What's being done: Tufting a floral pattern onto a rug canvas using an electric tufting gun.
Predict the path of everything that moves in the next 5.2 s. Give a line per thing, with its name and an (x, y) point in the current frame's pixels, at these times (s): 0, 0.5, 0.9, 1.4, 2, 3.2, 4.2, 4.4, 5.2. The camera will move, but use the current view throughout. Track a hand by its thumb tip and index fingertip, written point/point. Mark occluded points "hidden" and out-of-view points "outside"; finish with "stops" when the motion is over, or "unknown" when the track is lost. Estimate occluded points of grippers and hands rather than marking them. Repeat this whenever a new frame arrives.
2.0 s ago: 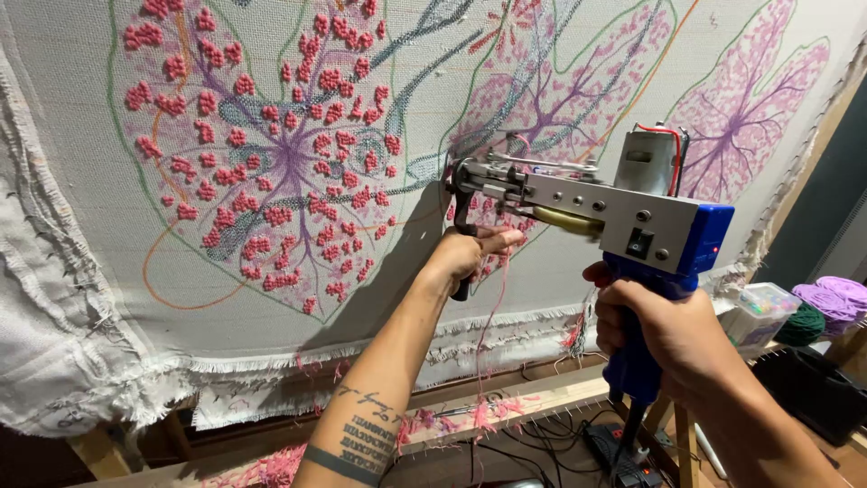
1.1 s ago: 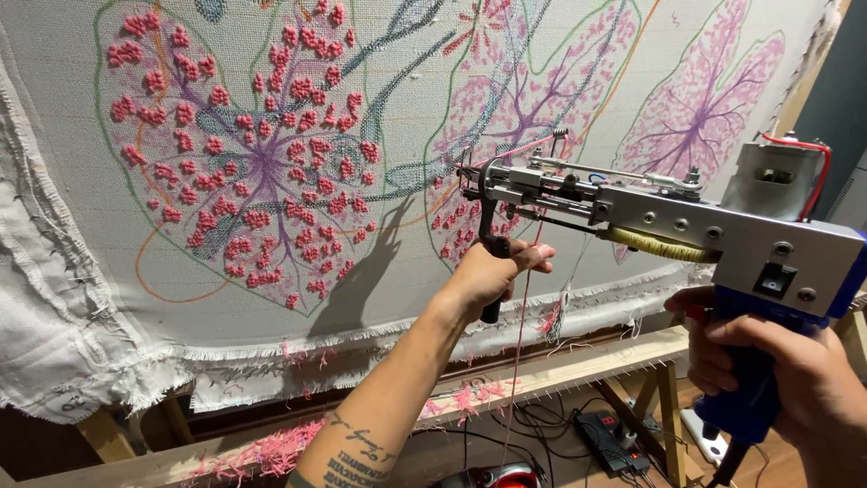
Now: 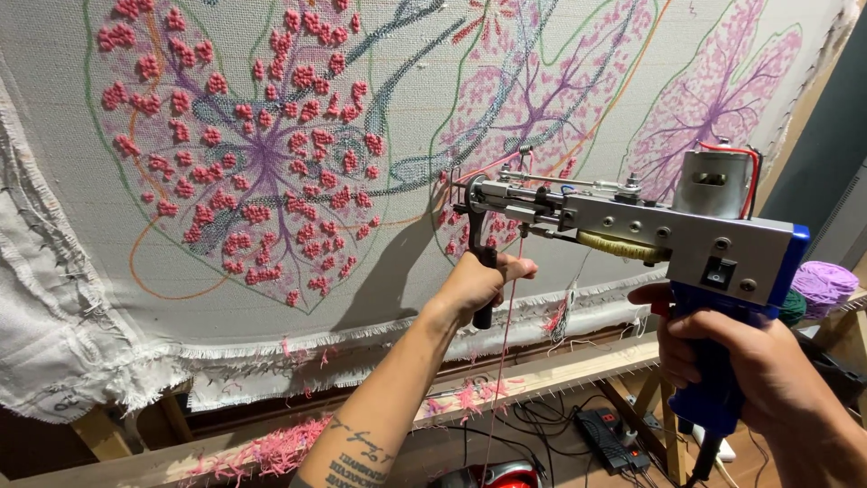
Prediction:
silver and blue tufting gun: (657, 233) (599, 217) (587, 214) (616, 214) (703, 232) (611, 216) (625, 215) (656, 223) (649, 234)
pink yarn strand: (508, 319) (474, 300) (469, 291) (501, 275) (517, 316) (490, 302) (483, 297) (498, 309) (507, 318)
left hand: (531, 265)/(532, 273) (505, 235)/(498, 244) (498, 225)/(497, 231) (508, 224)/(510, 228) (543, 255)/(547, 265) (512, 238)/(509, 245) (510, 227)/(517, 232) (518, 241)/(531, 245) (533, 272)/(527, 274)
right hand: (682, 324)/(662, 319) (594, 288)/(570, 281) (576, 278)/(563, 275) (619, 293)/(600, 268) (730, 327)/(683, 303) (611, 293)/(592, 281) (632, 292)/(608, 269) (676, 309)/(642, 288) (678, 321)/(664, 327)

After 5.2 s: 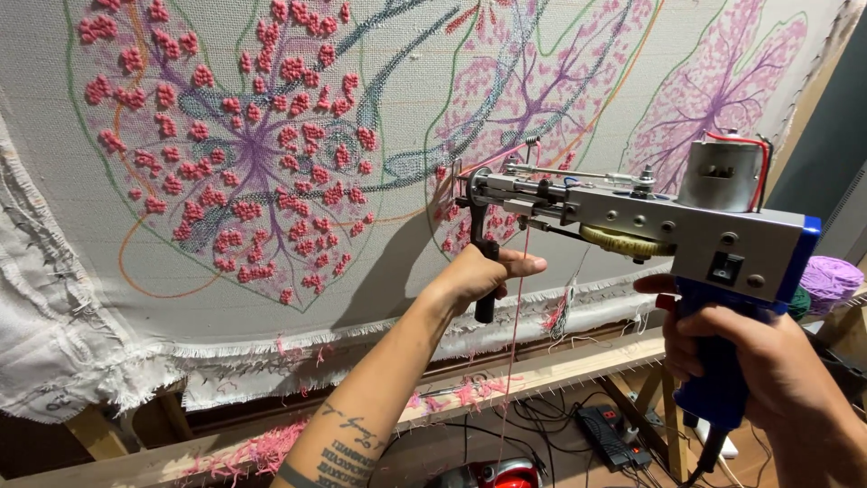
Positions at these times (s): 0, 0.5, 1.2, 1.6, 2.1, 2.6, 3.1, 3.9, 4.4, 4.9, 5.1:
silver and blue tufting gun: (664, 228) (608, 206) (649, 213) (704, 229) (701, 238) (669, 225) (623, 217) (700, 218) (701, 231) (660, 210) (623, 205)
pink yarn strand: (516, 314) (493, 292) (515, 292) (531, 310) (531, 318) (521, 304) (501, 292) (523, 305) (532, 314) (515, 295) (495, 289)
left hand: (543, 267)/(537, 270) (516, 226)/(507, 241) (510, 220)/(533, 223) (540, 256)/(553, 259) (541, 276)/(549, 279) (536, 251)/(543, 258) (517, 223)/(514, 238) (539, 237)/(555, 238) (561, 263)/(556, 273) (547, 235)/(541, 252) (523, 220)/(519, 236)
right hand: (694, 318)/(678, 324) (611, 278)/(593, 270) (659, 300)/(632, 269) (725, 325)/(683, 306) (728, 332)/(684, 308) (689, 313)/(657, 294) (616, 290)/(600, 279) (720, 315)/(678, 293) (726, 325)/(689, 310) (668, 297)/(648, 282) (618, 290)/(599, 272)

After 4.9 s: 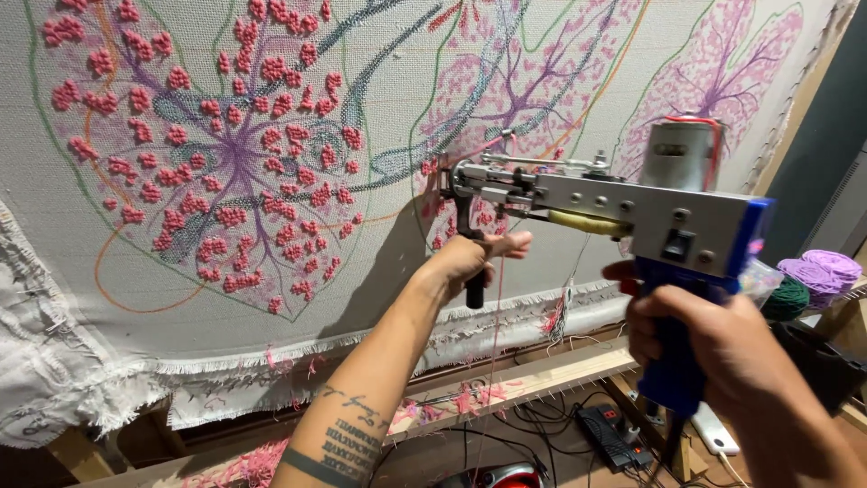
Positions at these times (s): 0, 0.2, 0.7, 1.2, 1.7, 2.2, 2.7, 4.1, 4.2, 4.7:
silver and blue tufting gun: (637, 211) (600, 207) (600, 208) (627, 217) (571, 226) (676, 236) (715, 221) (590, 216) (595, 215) (612, 201)
pink yarn strand: (499, 301) (479, 294) (502, 289) (488, 291) (477, 297) (487, 312) (523, 312) (478, 296) (481, 296) (477, 286)
left hand: (527, 239)/(523, 256) (504, 225)/(502, 241) (501, 219)/(503, 233) (523, 224)/(528, 221) (499, 218)/(493, 231) (518, 242)/(529, 247) (544, 263)/(552, 269) (497, 219)/(502, 235) (499, 218)/(503, 233) (508, 206)/(508, 222)
right hand: (646, 300)/(627, 285) (594, 295)/(576, 277) (588, 288)/(573, 275) (644, 306)/(629, 268) (630, 290)/(648, 277) (722, 326)/(714, 292) (760, 330)/(705, 292) (587, 296)/(573, 284) (587, 298)/(575, 280) (612, 286)/(596, 260)

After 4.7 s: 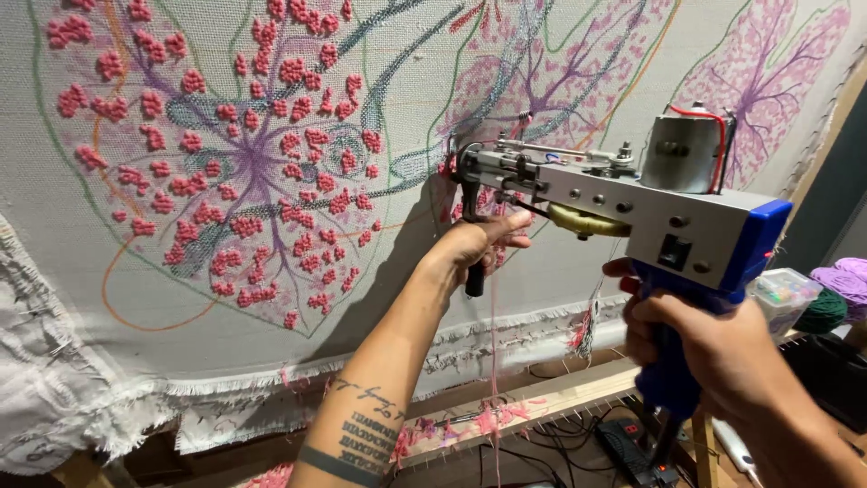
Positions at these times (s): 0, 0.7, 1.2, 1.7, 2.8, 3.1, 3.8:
silver and blue tufting gun: (639, 213) (620, 210) (687, 224) (738, 219) (708, 258) (713, 260) (721, 256)
pink yarn strand: (493, 298) (495, 299) (514, 307) (535, 310) (579, 297) (584, 296) (592, 297)
left hand: (527, 217)/(526, 232) (526, 210)/(529, 227) (546, 233)/(549, 246) (559, 236)/(560, 240) (486, 199)/(460, 177) (472, 187)/(467, 184) (465, 188)/(460, 179)
right hand: (642, 306)/(623, 277) (675, 288)/(669, 223) (730, 320)/(718, 286) outside/(849, 318) (747, 373)/(697, 331) (749, 373)/(699, 327) (765, 370)/(708, 324)

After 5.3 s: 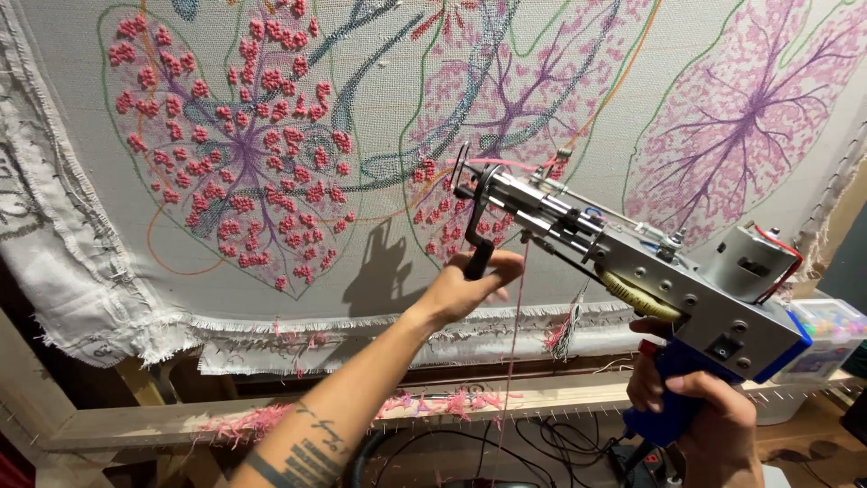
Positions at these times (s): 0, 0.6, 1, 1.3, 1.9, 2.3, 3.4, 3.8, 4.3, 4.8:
silver and blue tufting gun: (664, 282) (687, 323) (681, 344) (699, 338) (719, 340) (714, 342) (673, 344) (659, 375) (652, 393) (664, 396)
pink yarn strand: (518, 314) (522, 370) (516, 375) (526, 378) (536, 377) (534, 382) (507, 367) (493, 368) (545, 206) (576, 267)
left hand: (514, 275)/(517, 259) (551, 334)/(565, 315) (552, 341)/(563, 332) (555, 349)/(567, 342) (554, 340)/(578, 338) (544, 354)/(566, 352) (524, 295)/(542, 305) (514, 300)/(520, 266) (508, 305)/(514, 273) (518, 315)/(515, 273)
right hand: (680, 382)/(654, 370) (739, 421)/(703, 399) (724, 433)/(685, 402) (740, 421)/(718, 400) (732, 398)/(728, 395) (727, 398)/(723, 393) (810, 267)/(721, 247) (541, 277)/(523, 281) (569, 195)/(554, 213) (593, 271)/(588, 291)

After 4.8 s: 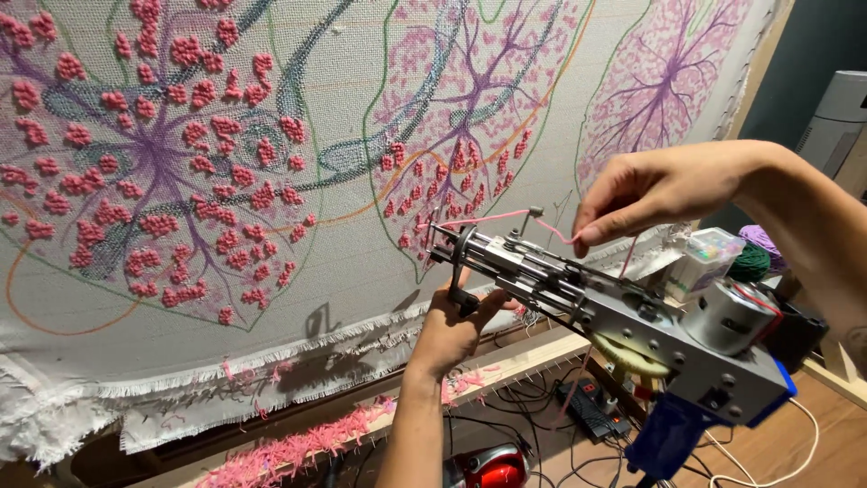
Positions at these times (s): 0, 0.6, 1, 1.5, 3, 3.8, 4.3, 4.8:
silver and blue tufting gun: (650, 339) (581, 238) (585, 233) (715, 213) (686, 187) (626, 183) (584, 158) (663, 161)
pink yarn strand: (566, 239) (437, 358) (446, 352) (511, 321) (496, 301) (473, 294) (450, 278) (463, 296)
left hand: (502, 297)/(479, 254) (447, 271)/(435, 250) (446, 268)/(451, 261) (534, 238)/(535, 245) (515, 226)/(511, 226) (492, 218)/(482, 223) (476, 200)/(478, 197) (494, 209)/(507, 211)
right hand: (590, 240)/(578, 260) (737, 197)/(620, 237) (625, 288)/(593, 289) (725, 290)/(703, 293) (706, 277)/(666, 264) (635, 274)/(607, 261) (579, 246)/(573, 252) (677, 259)/(644, 243)

